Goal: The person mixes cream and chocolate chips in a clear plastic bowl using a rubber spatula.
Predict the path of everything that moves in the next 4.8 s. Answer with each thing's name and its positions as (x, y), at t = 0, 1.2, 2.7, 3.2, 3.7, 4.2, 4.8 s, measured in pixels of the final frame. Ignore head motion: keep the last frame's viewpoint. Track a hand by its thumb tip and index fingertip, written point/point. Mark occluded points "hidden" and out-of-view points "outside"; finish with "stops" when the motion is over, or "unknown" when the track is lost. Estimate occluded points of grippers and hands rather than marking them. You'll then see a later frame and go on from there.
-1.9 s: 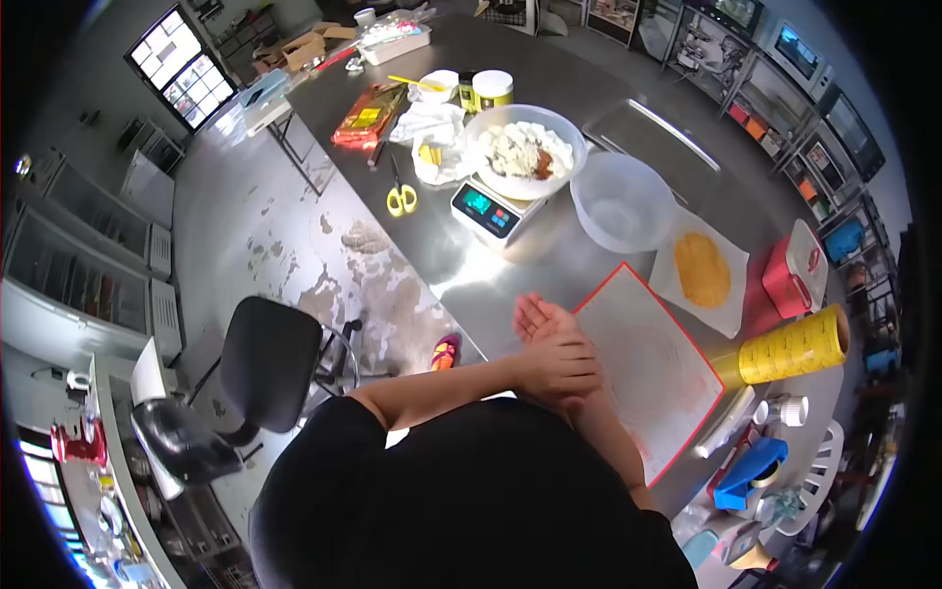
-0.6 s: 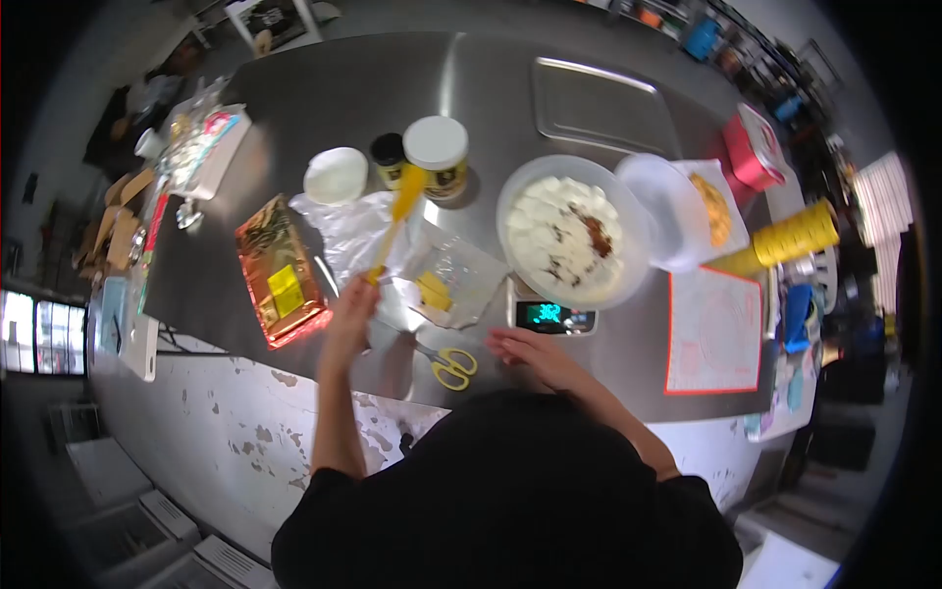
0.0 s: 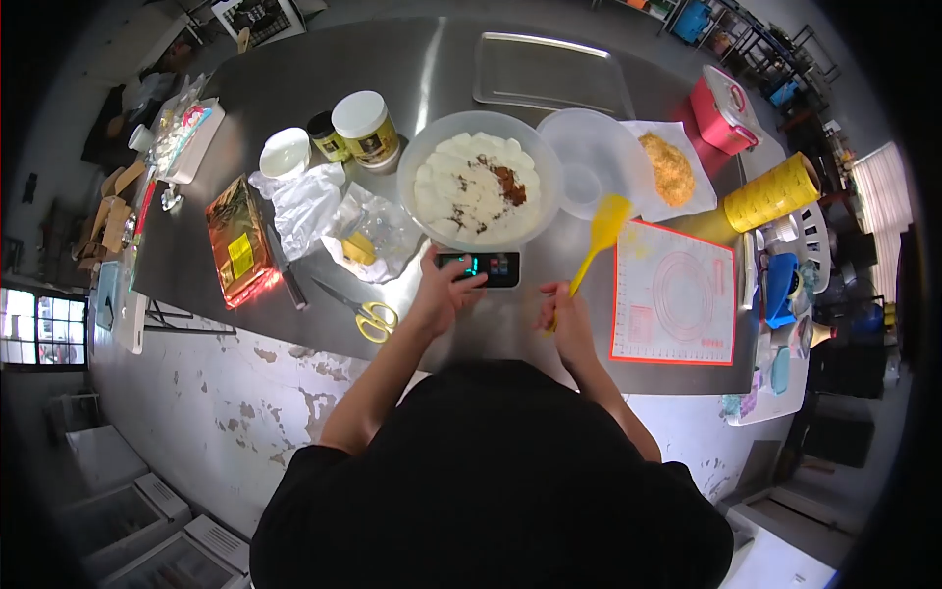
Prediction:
yellow rubber spatula: (590, 256) (634, 314) (609, 309) (585, 330) (606, 280) (596, 344) (603, 278)
clear plastic bowl of cream and chocolate: (480, 184) (573, 307) stops
left hand: (461, 260)/(447, 250) (540, 356)/(537, 336) (507, 285)/(505, 286) stops
right hand: (567, 285)/(540, 293) (657, 346)/(659, 334) (633, 318)/(630, 316) (605, 331)/(605, 333) (633, 283)/(628, 279) (617, 345)/(616, 343) (627, 287)/(626, 282)

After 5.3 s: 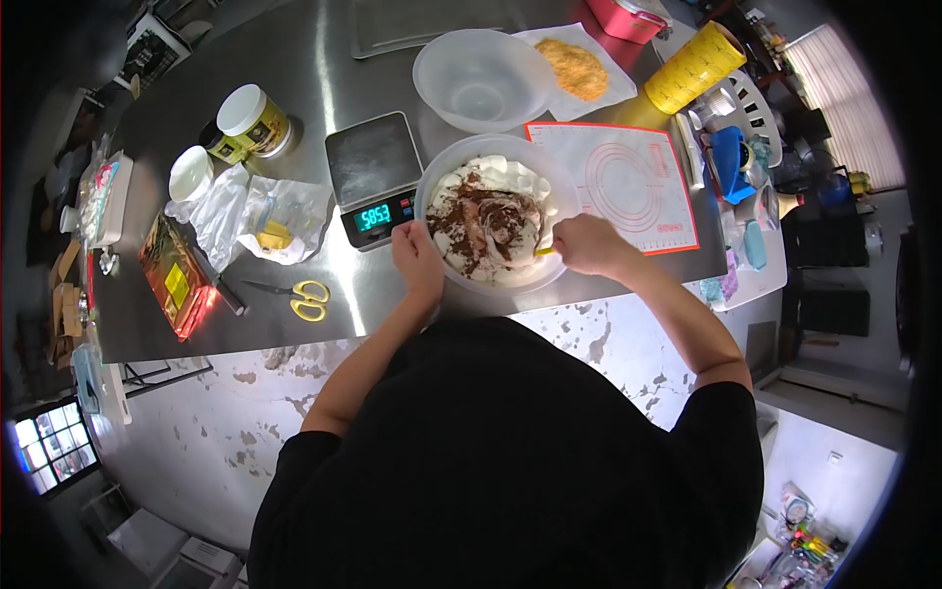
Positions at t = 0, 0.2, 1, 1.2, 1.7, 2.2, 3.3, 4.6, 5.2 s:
yellow rubber spatula: (543, 250) (516, 259) (549, 220) (537, 250) (526, 222) (550, 206) (526, 210) (504, 177) (525, 200)
right hand: (564, 248)/(566, 247) (539, 253)/(543, 257) (576, 225)/(570, 223) (557, 250)/(558, 249) (549, 222)/(552, 223) (573, 207)/(568, 203) (547, 210)/(544, 212) (531, 177)/(527, 172) (545, 191)/(542, 191)

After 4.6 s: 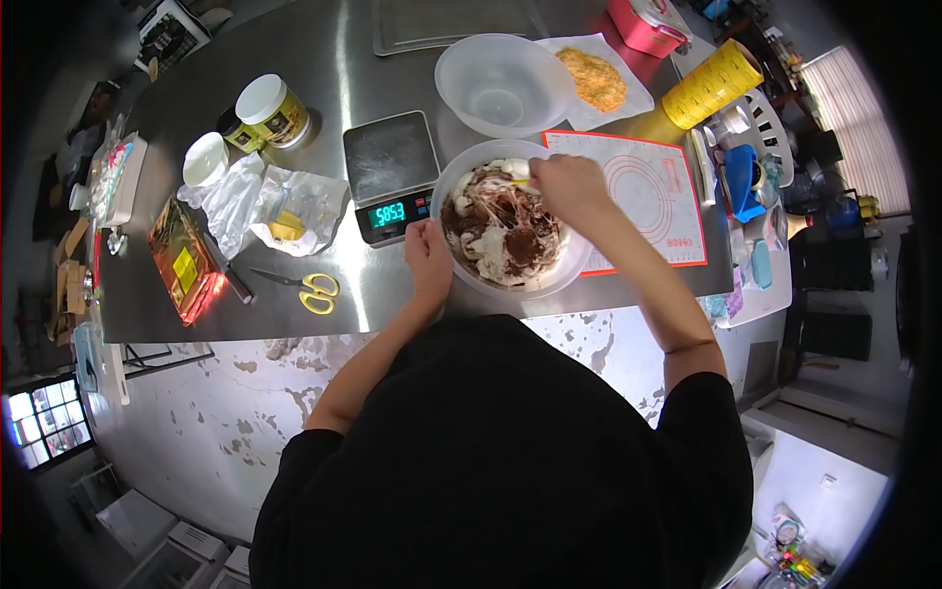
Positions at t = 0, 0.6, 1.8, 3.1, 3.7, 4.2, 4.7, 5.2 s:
yellow rubber spatula: (521, 183) (540, 206) (538, 225) (532, 237) (572, 220) (524, 262) (553, 198) (552, 246)
left hand: (431, 223)/(437, 226) (432, 221)/(436, 226) (437, 220)/(439, 228) (440, 230)/(442, 230) (441, 236)/(442, 236) (437, 242)/(441, 239) (451, 260)/(453, 253) (461, 271)/(454, 272)
right hand: (547, 185)/(544, 179) (560, 198)/(558, 199) (552, 224)/(562, 227) (543, 240)/(543, 247) (594, 231)/(590, 224) (540, 264)/(546, 273) (572, 209)/(573, 203) (569, 257)/(568, 251)

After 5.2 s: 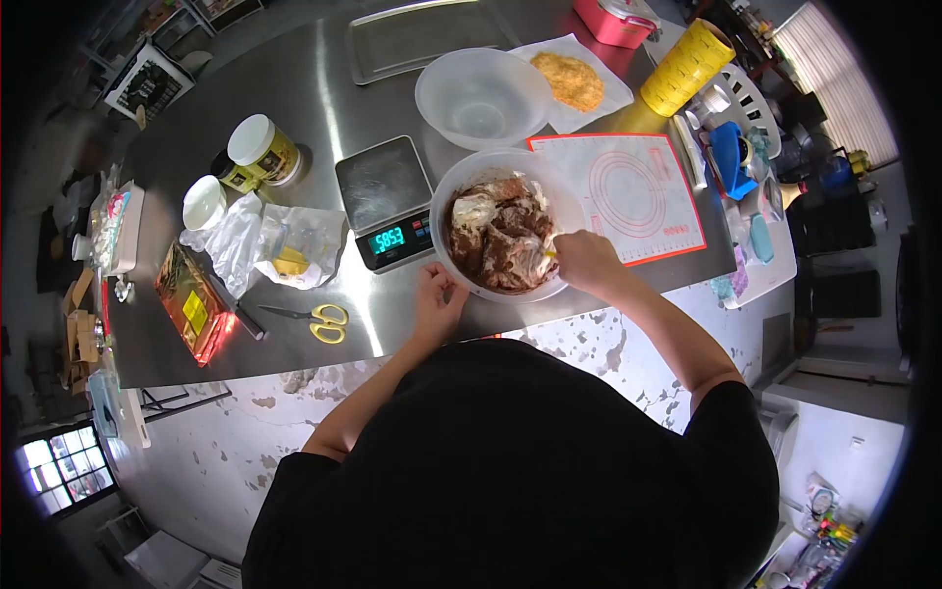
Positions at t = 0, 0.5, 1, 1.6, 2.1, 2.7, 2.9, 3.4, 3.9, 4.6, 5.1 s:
yellow rubber spatula: (549, 252) (537, 254) (552, 207) (567, 255) (526, 271) (567, 212) (577, 233) (531, 267) (556, 213) (562, 258) (550, 189)
left hand: (464, 287)/(457, 288) (470, 294)/(464, 292) (428, 181)/(431, 185) (438, 208)/(440, 213) (441, 255)/(446, 261) (440, 207)/(445, 222) (445, 217)/(447, 234) (444, 232)/(451, 250) (446, 233)/(451, 250) (448, 229)/(452, 241) (450, 231)/(456, 228)
right hand: (567, 260)/(565, 255) (550, 251)/(548, 264) (569, 212)/(572, 210) (585, 262)/(582, 259) (542, 275)/(540, 283) (590, 223)/(587, 218) (595, 243)/(592, 237) (543, 267)/(548, 270) (575, 220)/(579, 218) (593, 256)/(580, 250) (571, 183)/(565, 183)

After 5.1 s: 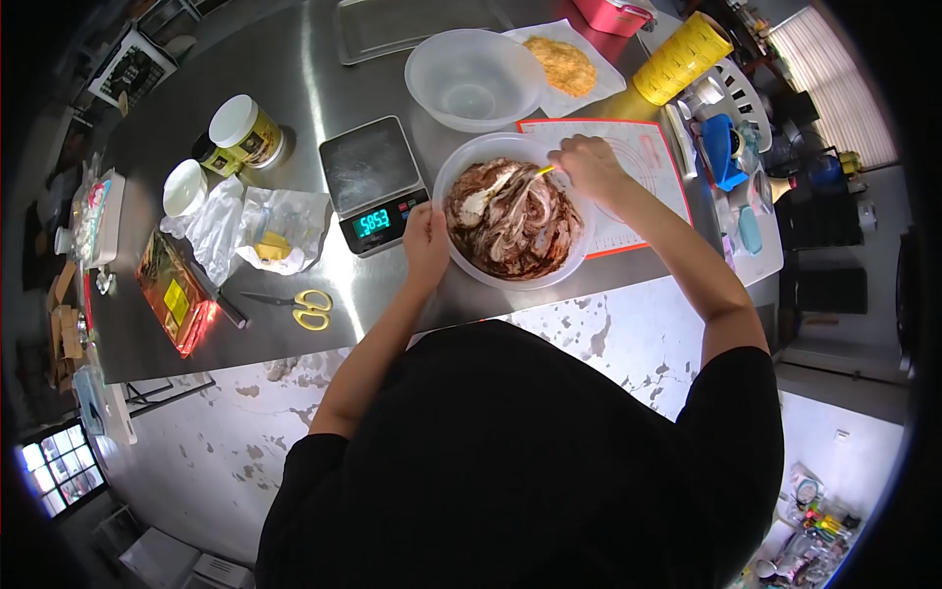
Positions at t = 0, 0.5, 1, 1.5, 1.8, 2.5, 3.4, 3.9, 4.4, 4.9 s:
yellow rubber spatula: (542, 172) (574, 240) (552, 219) (552, 203) (565, 195) (557, 192) (539, 204) (544, 222) (493, 211) (533, 158)
right hand: (564, 167)/(557, 167) (599, 243)/(598, 238) (575, 217)/(577, 215) (573, 200)/(567, 202) (603, 192)/(595, 188) (586, 180)/(580, 181) (565, 201)/(555, 199) (566, 220)/(564, 216) (517, 202)/(518, 200) (561, 141)/(560, 142)

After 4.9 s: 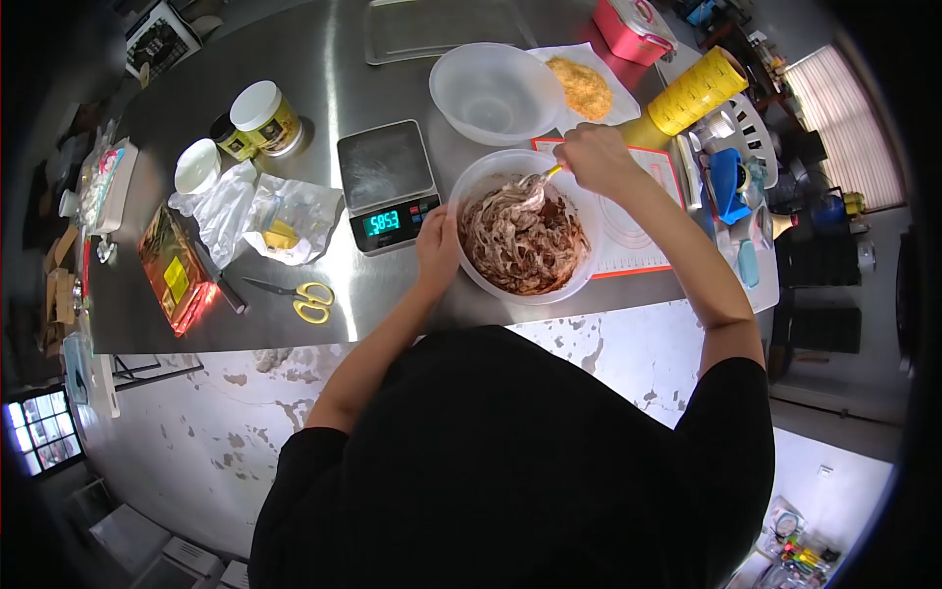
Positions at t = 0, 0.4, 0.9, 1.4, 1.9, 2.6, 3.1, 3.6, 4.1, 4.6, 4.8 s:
yellow rubber spatula: (548, 175) (482, 197) (589, 213) (532, 259) (556, 202) (546, 240) (577, 232) (559, 249) (567, 221) (553, 260) (532, 221)
right hand: (576, 162)/(575, 162) (499, 184)/(501, 182) (613, 218)/(611, 212) (547, 260)/(549, 272) (574, 212)/(578, 205) (561, 242)/(564, 246) (592, 239)/(588, 228) (577, 247)/(579, 248) (584, 228)/(579, 220) (573, 262)/(576, 260) (553, 227)/(554, 223)

